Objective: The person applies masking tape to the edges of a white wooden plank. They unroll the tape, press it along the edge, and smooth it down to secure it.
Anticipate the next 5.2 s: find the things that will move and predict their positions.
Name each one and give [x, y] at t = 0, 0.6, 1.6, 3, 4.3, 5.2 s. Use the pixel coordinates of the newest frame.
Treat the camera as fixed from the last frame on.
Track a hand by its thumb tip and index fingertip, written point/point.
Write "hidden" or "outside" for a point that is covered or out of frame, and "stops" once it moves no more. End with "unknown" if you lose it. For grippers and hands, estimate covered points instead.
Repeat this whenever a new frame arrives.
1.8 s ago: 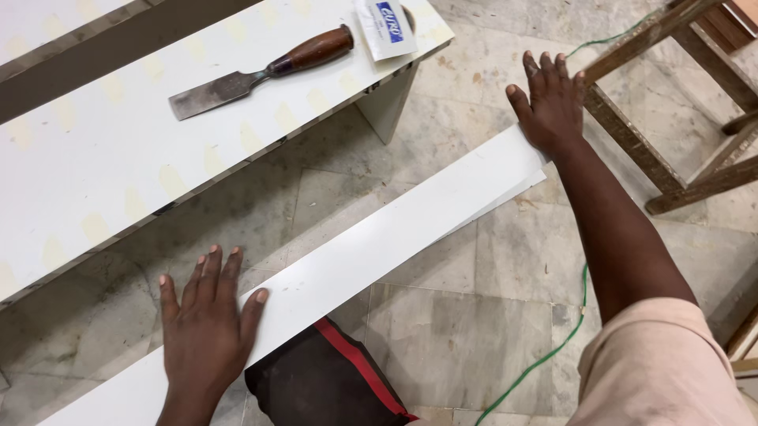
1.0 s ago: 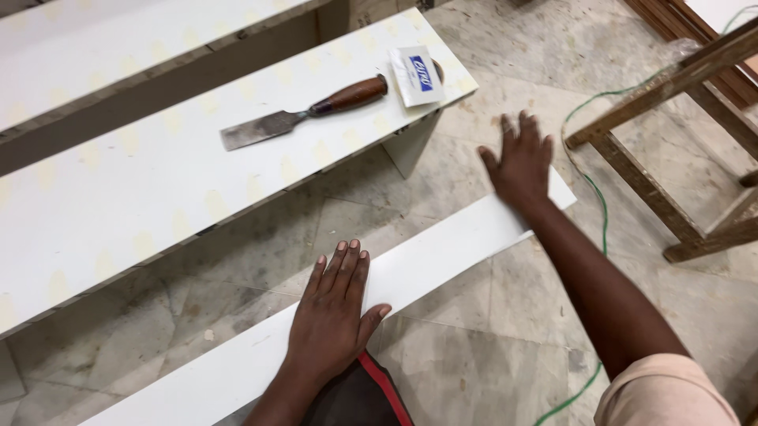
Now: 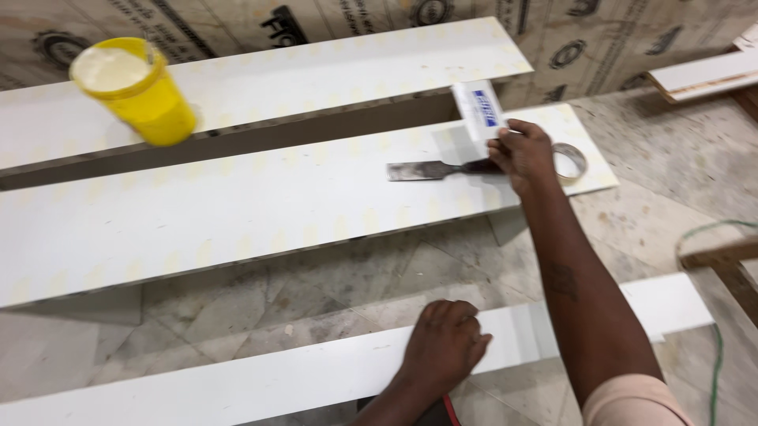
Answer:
white plastic spreader card with blue logo: [480, 111] [385, 105] [393, 105] [375, 117] stops
long narrow white plank: [296, 381] [296, 381] [296, 381] [296, 381] [352, 363] [494, 329]
left hand: [486, 342]/[473, 337] [482, 355]/[476, 334] [480, 336]/[472, 328] [468, 301]/[459, 308] [448, 337]/[431, 310] [679, 319]/[669, 281]
right hand: [502, 131]/[508, 124] [403, 118]/[405, 116] [417, 116]/[420, 109] [476, 194]/[490, 195] [594, 265]/[599, 235] [675, 325]/[663, 301]

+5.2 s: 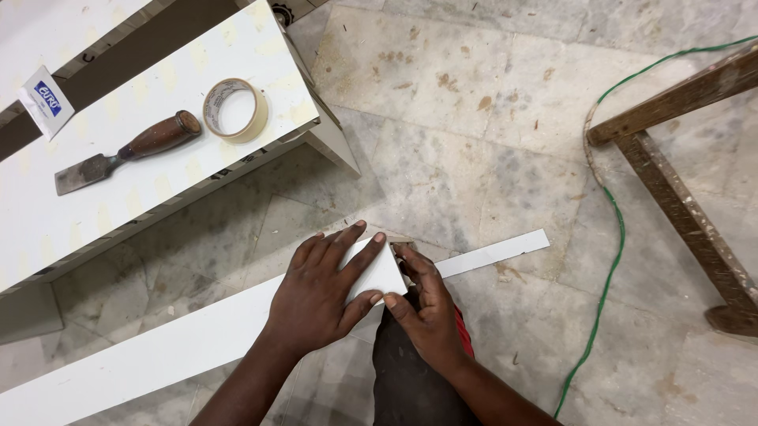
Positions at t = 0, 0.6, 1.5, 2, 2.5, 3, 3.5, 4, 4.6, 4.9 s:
long narrow white plank: [148, 361] [104, 371] [109, 394] [87, 403] [69, 415] [74, 411] [73, 413] [87, 410] stops
left hand: [380, 291]/[378, 234] [369, 310]/[343, 247] [373, 325]/[362, 257] [369, 324]/[358, 260] [355, 318]/[345, 270] [254, 343]/[238, 297] [278, 379]/[257, 326] [279, 379]/[259, 326] [274, 373]/[254, 320] [275, 371]/[265, 318]
right hand: [390, 294]/[402, 250] [388, 285]/[384, 252] [393, 302]/[396, 289] [405, 309]/[398, 296] [404, 312]/[407, 299] [404, 269]/[402, 276] [368, 323]/[394, 289] [361, 328]/[386, 292] [352, 334]/[381, 293] [347, 335]/[378, 293]

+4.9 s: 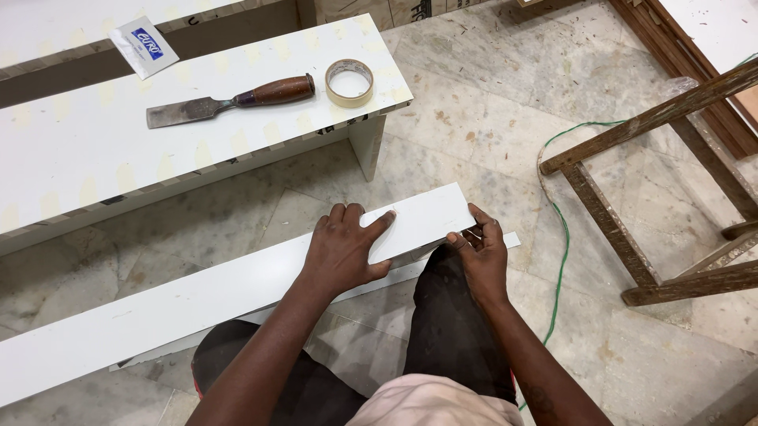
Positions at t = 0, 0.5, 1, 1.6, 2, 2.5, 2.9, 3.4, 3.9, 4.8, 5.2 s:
roll of masking tape: [349, 83] [349, 83] [349, 83] [349, 83] [349, 83] [349, 83] [349, 83] [349, 83] [349, 83] [355, 86] [392, 142]
long narrow white plank: [178, 306] [184, 304] [183, 305] [182, 305] [183, 307] [181, 303] [183, 305] [190, 297] [193, 297] [129, 310] [129, 310]
left hand: [384, 266]/[387, 217] [384, 265]/[387, 217] [384, 265]/[385, 217] [384, 266]/[385, 217] [384, 266]/[386, 218] [395, 265]/[391, 213] [410, 257]/[418, 204] [414, 256]/[419, 205] [427, 217]/[407, 187] [361, 208]/[333, 193] [329, 187]/[318, 214]
right hand: [449, 235]/[469, 208] [449, 234]/[468, 206] [449, 235]/[468, 207] [448, 235]/[466, 205] [449, 235]/[466, 208] [444, 229]/[465, 190] [438, 232]/[462, 194] [470, 199]/[465, 190] [450, 208]/[458, 181] [365, 109]/[358, 91] [396, 168]/[393, 159]

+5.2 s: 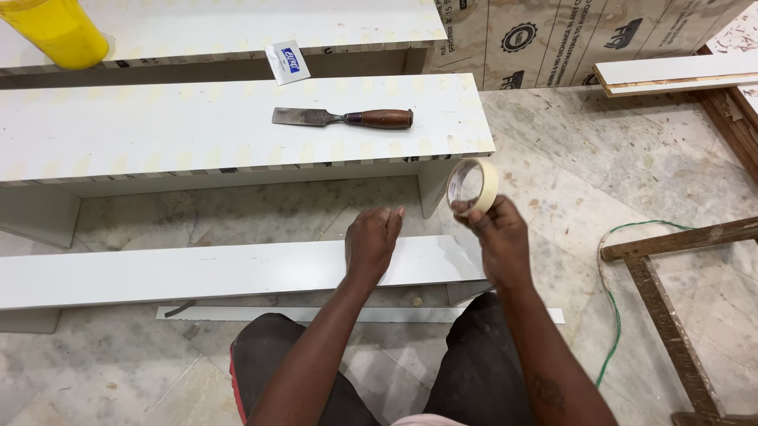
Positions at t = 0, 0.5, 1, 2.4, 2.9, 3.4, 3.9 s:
roll of masking tape: [471, 187] [450, 227] [467, 235] [564, 217] [499, 212] stops
left hand: [404, 211]/[386, 233] [438, 231]/[435, 242] [426, 242]/[429, 226] [445, 287]/[441, 239] [458, 282]/[452, 233] [402, 284]/[394, 233] [259, 283]/[263, 243]
right hand: [472, 209]/[470, 201] [467, 243]/[454, 237] [468, 253]/[470, 253] [522, 217]/[527, 216] [461, 224]/[465, 223] [465, 228]/[468, 227] [465, 229]/[469, 230]

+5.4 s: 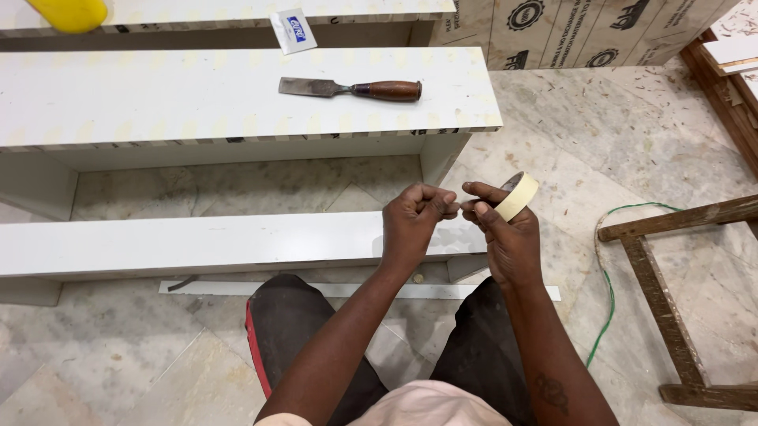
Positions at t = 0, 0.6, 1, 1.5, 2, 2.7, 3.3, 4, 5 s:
roll of masking tape: [514, 198] [472, 222] [469, 204] [472, 203] [514, 184] [406, 234] stops
left hand: [448, 193]/[449, 194] [441, 154]/[450, 190] [453, 161]/[451, 133] [422, 122]/[428, 108] [466, 201]/[476, 198] [399, 176]/[410, 197] [460, 178]/[474, 179] [455, 161]/[469, 191] [469, 198]/[509, 190]
right hand: [481, 206]/[477, 187] [457, 225]/[445, 188] [470, 202]/[440, 186] [443, 210]/[426, 175] [509, 158]/[485, 164] [439, 219]/[439, 223] [492, 210]/[491, 179] [456, 246]/[492, 185] [477, 194]/[463, 199]

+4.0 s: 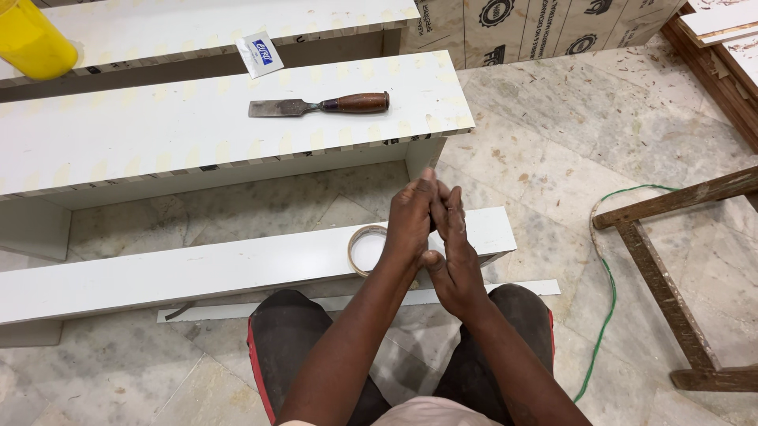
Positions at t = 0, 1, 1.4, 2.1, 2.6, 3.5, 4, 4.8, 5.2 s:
left hand: [424, 168]/[443, 195] [437, 205]/[483, 191] [446, 184]/[448, 166] [423, 183]/[453, 192] [431, 180]/[430, 188] [412, 149]/[438, 188] [441, 154]/[445, 130] [441, 159]/[472, 148] [348, 168]/[333, 147]
right hand: [428, 255]/[461, 189] [449, 198]/[437, 204] [452, 196]/[445, 179] [446, 231]/[435, 193] [458, 222]/[437, 187] [491, 210]/[437, 193] [471, 202]/[445, 165] [466, 152]/[462, 140] [374, 269]/[378, 225]

